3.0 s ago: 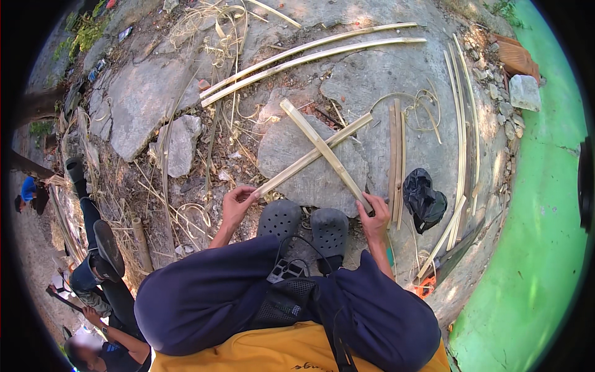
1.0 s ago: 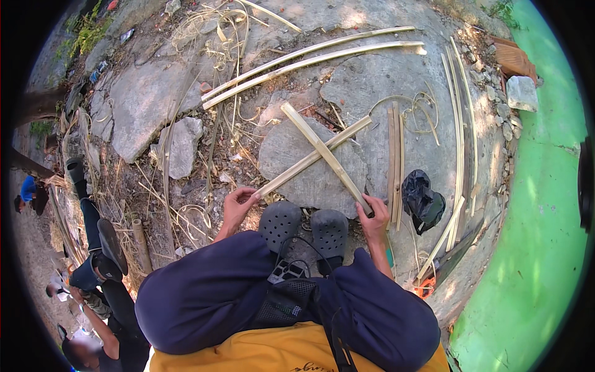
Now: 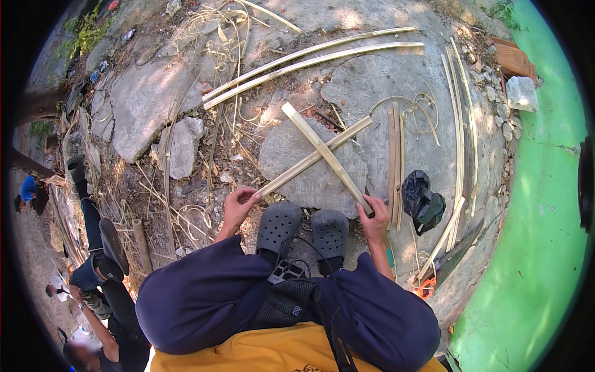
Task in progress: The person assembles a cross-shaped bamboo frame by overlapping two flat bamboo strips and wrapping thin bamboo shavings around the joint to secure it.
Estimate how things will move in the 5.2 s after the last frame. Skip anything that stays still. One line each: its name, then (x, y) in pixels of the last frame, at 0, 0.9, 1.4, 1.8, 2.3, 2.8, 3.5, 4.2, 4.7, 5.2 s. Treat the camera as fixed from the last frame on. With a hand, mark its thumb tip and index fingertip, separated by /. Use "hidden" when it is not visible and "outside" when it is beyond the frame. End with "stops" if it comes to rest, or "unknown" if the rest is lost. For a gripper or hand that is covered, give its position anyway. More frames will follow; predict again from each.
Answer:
tan flat bamboo slat: (402, 169) (407, 167) (405, 129) (326, 101) (326, 112) stops
left hand: (258, 193)/(257, 189) (253, 188)/(255, 186) (232, 137)/(231, 130) (284, 93)/(283, 89) (268, 100)/(269, 99) (268, 103)/(268, 102) (272, 112)/(268, 105) (273, 111)/(271, 105) (274, 111)/(271, 102) (274, 109)/(271, 100)
right hand: (360, 203)/(365, 194) (402, 171)/(410, 164) (409, 137)/(409, 126) (356, 106)/(350, 99) (385, 117)/(383, 113) (382, 123)/(380, 118) (381, 129)/(381, 119) (376, 132)/(372, 117) stops

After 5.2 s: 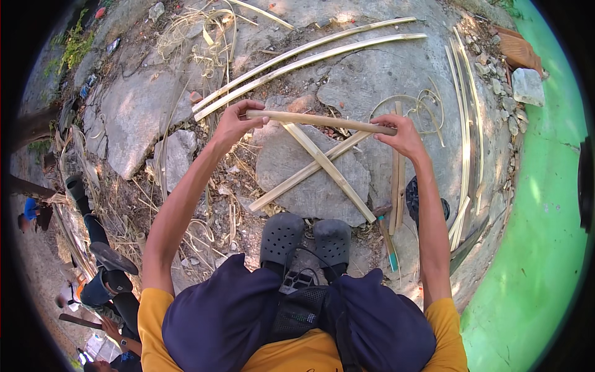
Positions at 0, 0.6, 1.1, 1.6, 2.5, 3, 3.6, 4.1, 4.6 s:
pale flat bamboo strip: (328, 166) (328, 166) (328, 166) (328, 166) (328, 166) (328, 166) (328, 166) (319, 160) (305, 154)
tan flat bamboo slat: (322, 121) (322, 120) (322, 119) (322, 119) (335, 101) (424, 119) (423, 124) stops
left hand: (268, 117)/(264, 106) (267, 118)/(261, 102) (266, 118)/(259, 100) (266, 117)/(260, 101) (255, 92)/(254, 77) (266, 172)/(262, 163) (271, 188)/(266, 175) (305, 179)/(300, 166) (300, 173)/(292, 159)
right hand: (377, 135)/(373, 120) (377, 135)/(373, 120) (373, 128)/(373, 118) (374, 124)/(373, 119) (401, 122)/(398, 116) (437, 153)/(437, 154) (377, 174)/(384, 163) (332, 182)/(338, 172) (325, 181)/(334, 160)

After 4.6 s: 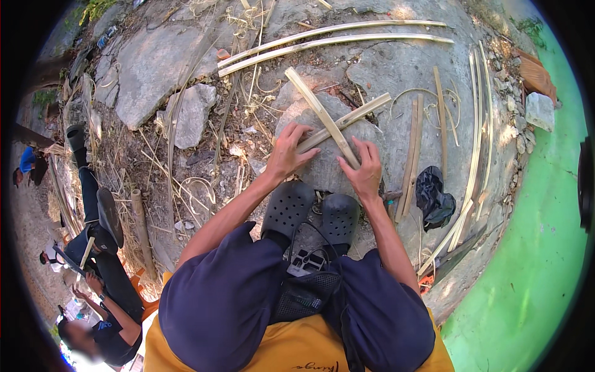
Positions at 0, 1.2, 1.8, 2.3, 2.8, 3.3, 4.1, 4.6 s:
left hand: (318, 144)/(312, 128) (322, 143)/(318, 127) (322, 144)/(319, 131) (322, 145)/(318, 133) (309, 129)/(313, 125) (308, 133)/(311, 125) (318, 144)/(315, 132) (320, 146)/(322, 131)
right hand: (342, 156)/(354, 136) (345, 160)/(354, 146) (348, 161)/(354, 150) (347, 163)/(354, 152) (353, 159)/(357, 150) (357, 155)/(359, 146) (347, 162)/(353, 153) (345, 162)/(352, 151)

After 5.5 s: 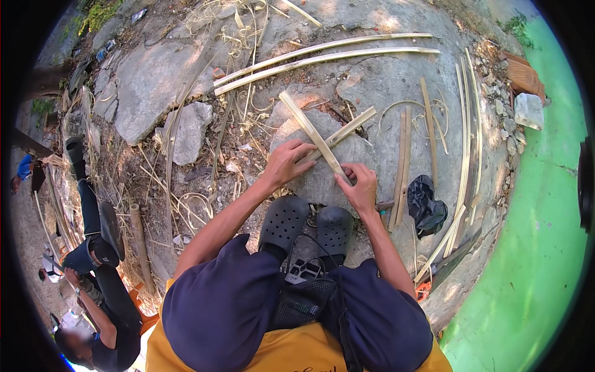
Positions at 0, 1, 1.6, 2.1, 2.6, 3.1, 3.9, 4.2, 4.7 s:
left hand: (313, 161)/(315, 146) (309, 161)/(308, 149) (304, 162)/(303, 149) (304, 162)/(303, 148) (303, 163)/(315, 147) stops

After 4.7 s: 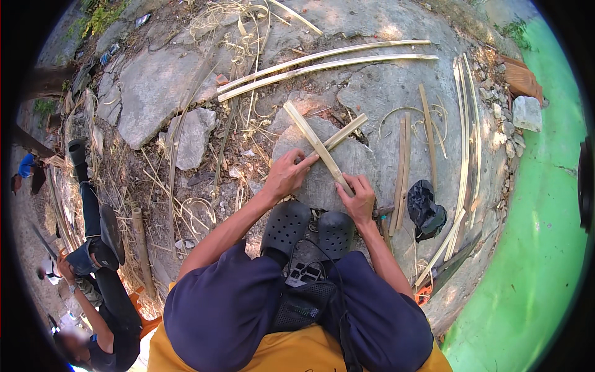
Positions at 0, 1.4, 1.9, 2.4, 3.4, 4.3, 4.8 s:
left hand: (306, 168)/(317, 154) (310, 168)/(317, 151) (323, 185)/(330, 158) (305, 171)/(303, 155) (305, 168)/(304, 154) (260, 143)/(261, 137) (283, 163)/(275, 153)

